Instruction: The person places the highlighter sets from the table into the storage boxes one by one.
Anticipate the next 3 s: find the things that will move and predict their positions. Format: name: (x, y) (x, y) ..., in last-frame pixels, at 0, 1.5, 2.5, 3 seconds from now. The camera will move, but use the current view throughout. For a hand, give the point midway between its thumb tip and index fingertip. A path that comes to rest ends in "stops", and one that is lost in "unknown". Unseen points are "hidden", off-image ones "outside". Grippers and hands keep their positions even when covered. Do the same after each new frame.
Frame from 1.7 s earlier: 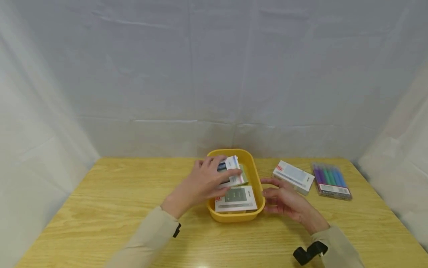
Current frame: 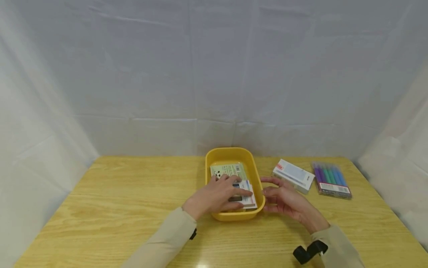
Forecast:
left hand: (242, 197) (201, 175) stops

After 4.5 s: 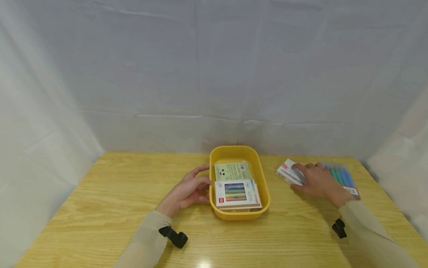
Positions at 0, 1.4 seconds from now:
white box with a red logo and gray panel: (294, 173) (280, 157)
right hand: (284, 175) (273, 160)

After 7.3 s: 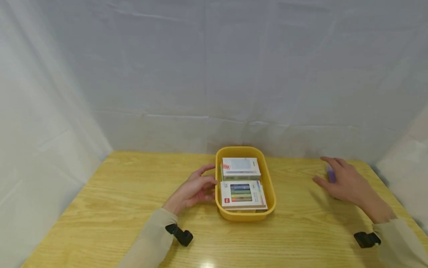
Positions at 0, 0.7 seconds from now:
right hand: (308, 167) (321, 174)

